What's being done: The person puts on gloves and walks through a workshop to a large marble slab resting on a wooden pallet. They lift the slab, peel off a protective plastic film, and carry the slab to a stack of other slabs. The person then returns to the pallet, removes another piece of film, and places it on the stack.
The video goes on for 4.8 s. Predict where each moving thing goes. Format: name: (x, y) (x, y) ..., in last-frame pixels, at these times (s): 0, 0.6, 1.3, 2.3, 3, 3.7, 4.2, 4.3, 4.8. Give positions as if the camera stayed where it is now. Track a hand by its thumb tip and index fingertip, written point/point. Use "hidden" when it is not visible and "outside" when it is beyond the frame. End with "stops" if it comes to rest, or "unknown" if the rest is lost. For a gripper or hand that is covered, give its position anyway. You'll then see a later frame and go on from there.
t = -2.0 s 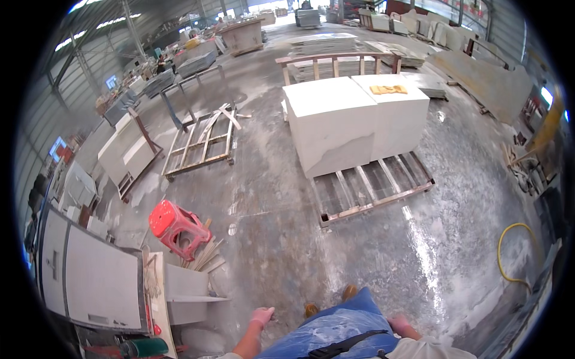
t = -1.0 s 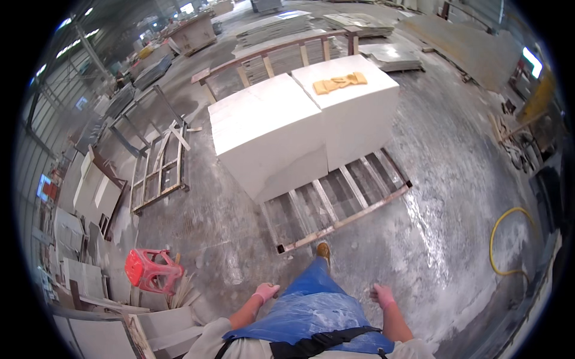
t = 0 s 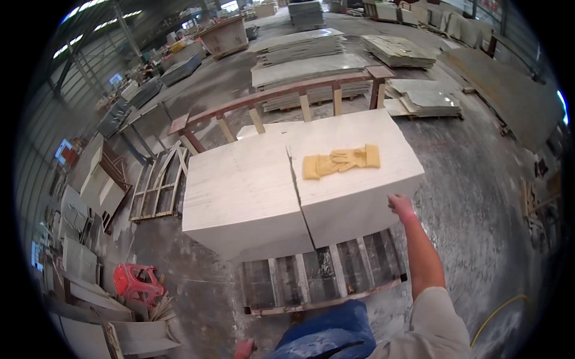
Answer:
yellow rubber glove: (358, 157) (360, 160) (376, 163) (320, 267) (318, 271) (314, 272) (317, 270) (319, 270) (322, 267)
left hand: (256, 343)/(255, 344) (319, 312)/(319, 318) (319, 300)/(319, 306) (311, 296)/(307, 301) (335, 312)/(331, 316) (342, 324)/(336, 325) stops
right hand: (389, 195)/(388, 200) (386, 140)/(391, 143) (398, 138)/(389, 135) (311, 291)/(309, 291) (293, 298)/(280, 294) (289, 291)/(277, 284) (286, 307)/(273, 293) (291, 305)/(276, 293) (300, 288)/(283, 277)

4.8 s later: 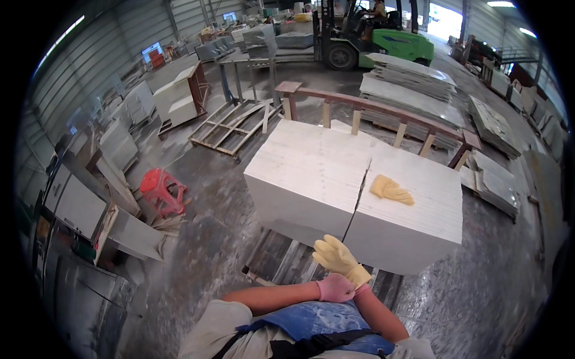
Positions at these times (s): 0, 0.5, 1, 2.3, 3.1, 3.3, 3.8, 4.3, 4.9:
yellow rubber glove: (341, 259) (339, 261) (346, 274) hidden hidden hidden hidden hidden hidden
yellow rubber glove: (390, 190) (390, 190) (390, 190) (404, 184) (277, 315) (263, 347) outside outside outside
left hand: (353, 294)/(345, 295) (351, 298)/(343, 299) (355, 310)/(347, 309) (400, 174)/(396, 173) (278, 328)/(275, 327) (246, 357)/(242, 353) outside outside outside
right hand: (338, 248)/(327, 236) (335, 253)/(326, 237) (348, 250)/(339, 245) (405, 318)/(402, 320) (364, 312)/(360, 309) (319, 334)/(318, 332) outside outside outside

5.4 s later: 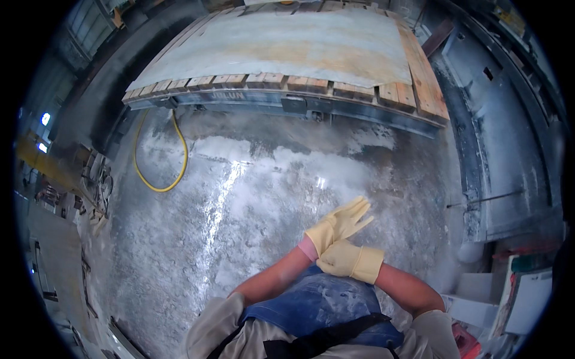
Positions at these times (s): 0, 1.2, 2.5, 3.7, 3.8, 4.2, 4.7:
yellow rubber glove: (340, 224) (351, 73) hidden hidden hidden hidden hidden
left hand: (346, 223)/(366, 212) (342, 64)/(348, 69) (333, 63)/(331, 72) (251, 71)/(253, 80) (252, 65)/(253, 74) (264, 35)/(262, 32) (268, 29)/(271, 24)
right hand: (320, 262)/(330, 265) (365, 80)/(365, 85) (379, 52)/(372, 45) (278, 43)/(275, 37) (278, 42)/(275, 36) (285, 35)/(283, 29) (291, 26)/(289, 22)

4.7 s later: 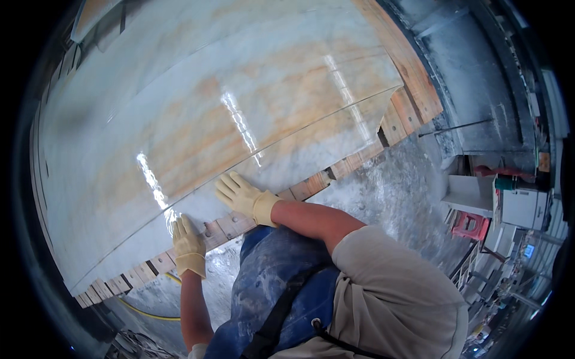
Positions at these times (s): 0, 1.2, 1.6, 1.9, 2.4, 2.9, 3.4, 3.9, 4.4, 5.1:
long white marble strip: (234, 188) (234, 188) (211, 208) (211, 206) (198, 229) (182, 310) (169, 298) (195, 300) (204, 302) (206, 305)
left hand: (197, 235)/(183, 215) (175, 250)/(167, 232) (173, 237)/(161, 220) (174, 236)/(166, 218) (164, 288)/(158, 270) (171, 332)/(168, 321) (187, 297)/(188, 295) (220, 300)/(220, 300) (218, 317)/(218, 307) (185, 312)/(184, 296)
right hand: (241, 201)/(220, 188) (228, 219)/(209, 204) (233, 211)/(215, 194) (240, 211)/(219, 194) (225, 244)/(211, 231) (216, 303)/(207, 297) (248, 284)/(244, 275) (290, 282)/(285, 276) (301, 287)/(301, 283) (287, 306)/(289, 304)

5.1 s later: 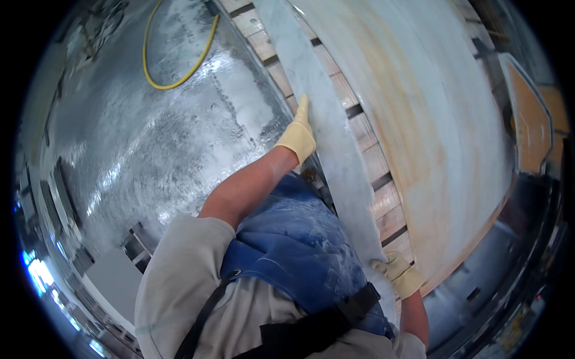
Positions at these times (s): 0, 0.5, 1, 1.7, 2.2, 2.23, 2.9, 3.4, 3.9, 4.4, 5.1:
long white marble strip: (337, 148) (332, 184) (316, 179) (335, 183) (344, 190) (346, 189) (355, 183) (341, 183) (331, 180) (293, 188) (202, 206)
pointed white marble piece: hidden hidden hidden hidden hidden hidden hidden hidden hidden (406, 171) (440, 151)
left hand: (306, 99)/(329, 104) (287, 123)/(310, 124) (240, 126)/(259, 124) (251, 171)/(261, 170) (256, 180)/(264, 179) (256, 180)/(264, 179) (257, 196)/(263, 201) (269, 179)/(256, 183) (265, 183)/(249, 188) (258, 191)/(244, 195) (176, 247)/(174, 249)
right hand: (373, 265)/(371, 265) (382, 267)/(380, 259) (388, 245)/(388, 237) (385, 180)/(396, 174) (405, 154)/(407, 146) (418, 154)/(420, 147) (439, 176)/(424, 170) (433, 174)/(424, 173) (426, 163)/(418, 161) (415, 172)/(423, 166) (439, 180)/(421, 168)

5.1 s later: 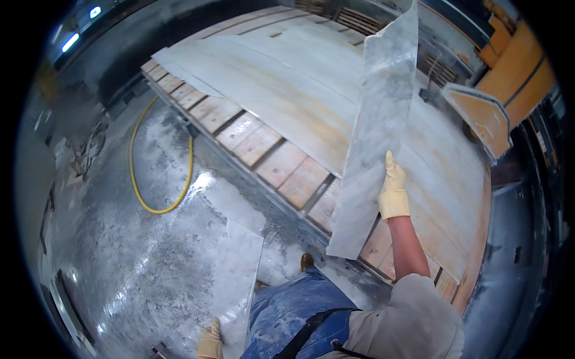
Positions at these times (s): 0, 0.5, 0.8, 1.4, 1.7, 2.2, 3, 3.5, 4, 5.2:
long white marble strip: (235, 283) (161, 315) (146, 314) (123, 317) (100, 315) (65, 288) (44, 262) (36, 251) hidden hidden
pointed white marble piece: (377, 139) (170, 189) (130, 209) (112, 244) (93, 237) (73, 228) (44, 223) (38, 217) (30, 216) hidden
left hand: (215, 321)/(214, 328) (171, 358)/(163, 342) (160, 345)/(153, 336) (134, 333)/(135, 332) (108, 327)/(108, 326) (64, 292)/(70, 297) (42, 266)/(47, 271) unknown
right hand: (388, 153)/(378, 160) (184, 206)/(206, 204) (137, 201)/(147, 199) (113, 231)/(119, 224) (95, 237)/(100, 230) (71, 224)/(75, 218) (41, 217)/(43, 213) (36, 215)/(37, 211) (28, 211)/(29, 209) unknown

